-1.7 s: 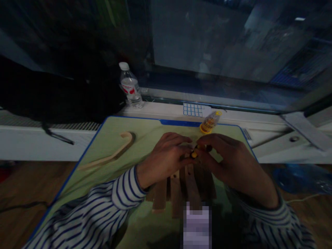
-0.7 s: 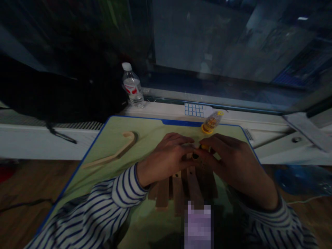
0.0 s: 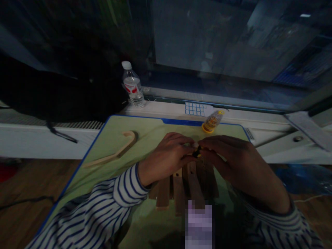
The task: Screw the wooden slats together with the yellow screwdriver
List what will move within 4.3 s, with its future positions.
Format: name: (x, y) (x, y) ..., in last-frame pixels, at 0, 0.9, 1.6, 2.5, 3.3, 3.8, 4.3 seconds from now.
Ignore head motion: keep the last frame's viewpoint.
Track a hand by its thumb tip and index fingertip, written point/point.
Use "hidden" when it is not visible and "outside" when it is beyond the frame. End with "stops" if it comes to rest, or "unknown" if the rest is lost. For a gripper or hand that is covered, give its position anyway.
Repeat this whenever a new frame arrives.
left hand: (195, 161)/(198, 155) (197, 162)/(198, 152) (196, 160)/(198, 156) (197, 161)/(196, 155) (190, 185)/(201, 146) (188, 193)/(194, 148) unknown
right hand: (206, 153)/(198, 148) (199, 154)/(195, 146) (204, 152)/(199, 146) (204, 155)/(194, 141) (205, 153)/(199, 145) (206, 154)/(198, 147) (212, 152)/(200, 153)

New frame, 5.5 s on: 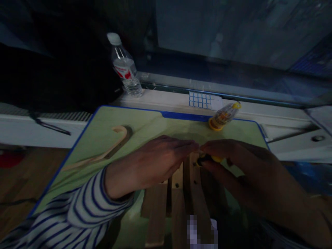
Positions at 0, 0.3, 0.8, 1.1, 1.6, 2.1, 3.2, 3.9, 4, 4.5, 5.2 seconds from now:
yellow and black screwdriver: (212, 158) (210, 163) (210, 164) (212, 159) (204, 157) (209, 167) (207, 155) (209, 155) stops
left hand: (184, 157)/(204, 148) (186, 158)/(204, 153) (184, 157)/(204, 152) (184, 157)/(206, 151) (187, 157)/(201, 156) (188, 156)/(204, 154) (201, 167)/(201, 157) (200, 165)/(204, 162) (202, 168)/(203, 162) (205, 167)/(201, 160) (198, 166)/(203, 161)
right hand: (211, 166)/(201, 157) (213, 173)/(196, 155) (209, 175)/(197, 159) (207, 168)/(204, 159) (204, 170)/(192, 145) (204, 177)/(192, 160) (214, 169)/(196, 148) (209, 165)/(200, 152) (208, 166)/(201, 152) (213, 171)/(199, 148) (206, 167)/(203, 155)

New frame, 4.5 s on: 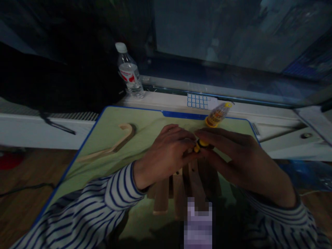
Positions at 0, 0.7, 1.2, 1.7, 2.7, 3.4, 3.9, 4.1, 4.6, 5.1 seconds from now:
left hand: (201, 155)/(197, 150) (195, 155)/(199, 152) (198, 158)/(198, 151) (195, 155)/(200, 154) (197, 156)/(200, 153) (199, 158)/(198, 152) (197, 157)/(197, 154) (192, 158)/(198, 150) (186, 149)/(202, 145) (186, 149)/(202, 146)
right hand: (206, 155)/(194, 136) (200, 152)/(198, 143) (208, 156)/(194, 140) (204, 154)/(201, 146) (206, 154)/(194, 142) (201, 154)/(196, 141) (207, 154)/(194, 141) (206, 154)/(195, 142) (206, 155)/(196, 143) (200, 157)/(194, 146)

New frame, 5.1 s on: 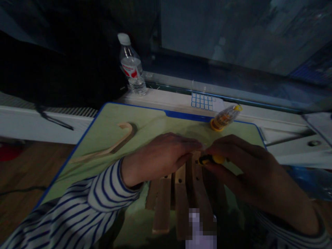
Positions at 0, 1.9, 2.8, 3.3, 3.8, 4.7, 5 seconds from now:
yellow and black screwdriver: (214, 159) (222, 169) (212, 160) stops
left hand: (191, 155)/(208, 152) (176, 210)/(197, 183) (177, 201)/(198, 182) (178, 196)/(199, 182) (179, 194)/(200, 183) (177, 203)/(198, 183) (176, 200)/(199, 182)
right hand: (209, 167)/(203, 155) (230, 196)/(215, 174) (223, 171)/(207, 153) (222, 171)/(207, 157) (221, 173)/(207, 156) unknown

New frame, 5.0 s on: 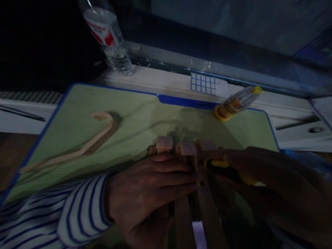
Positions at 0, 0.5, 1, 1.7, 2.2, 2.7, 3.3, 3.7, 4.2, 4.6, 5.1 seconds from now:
yellow and black screwdriver: (229, 171) (225, 165) (227, 167) (212, 167) (215, 164) (219, 173) (216, 172) (217, 172) (219, 169) (221, 166) (230, 168)
left hand: (176, 217)/(205, 192) outside/(221, 223) outside/(224, 234) outside/(220, 232) outside/(218, 239) outside/(224, 246) outside/(220, 241) outside/(218, 238) outside/(218, 239) outside/(218, 239) outside
right hand: (236, 188)/(218, 166) (228, 175)/(214, 150) (233, 178)/(222, 162) (218, 173)/(215, 164) (216, 170)/(220, 158) (223, 181)/(224, 167) (222, 184)/(217, 173) (221, 178)/(220, 168) (222, 173)/(226, 166) (224, 167)/(227, 158) (238, 179)/(229, 159)

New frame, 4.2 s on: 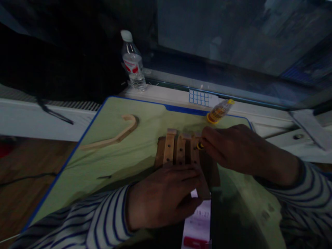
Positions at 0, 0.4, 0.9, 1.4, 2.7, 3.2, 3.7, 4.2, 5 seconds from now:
left hand: (199, 201)/(204, 191) (200, 203)/(204, 192) (200, 203)/(205, 198) (201, 202)/(204, 196) (200, 202)/(206, 196) (199, 201)/(206, 196) (199, 201)/(208, 196) (200, 202)/(207, 194) (203, 193)/(206, 178)
right hand: (204, 144)/(207, 143) (205, 141)/(209, 140) (211, 145)/(209, 138) (207, 147)/(207, 146) (206, 139)/(208, 133) (207, 146)/(201, 139) (199, 146)/(199, 142) (201, 143)/(202, 140) (204, 139)/(205, 135)

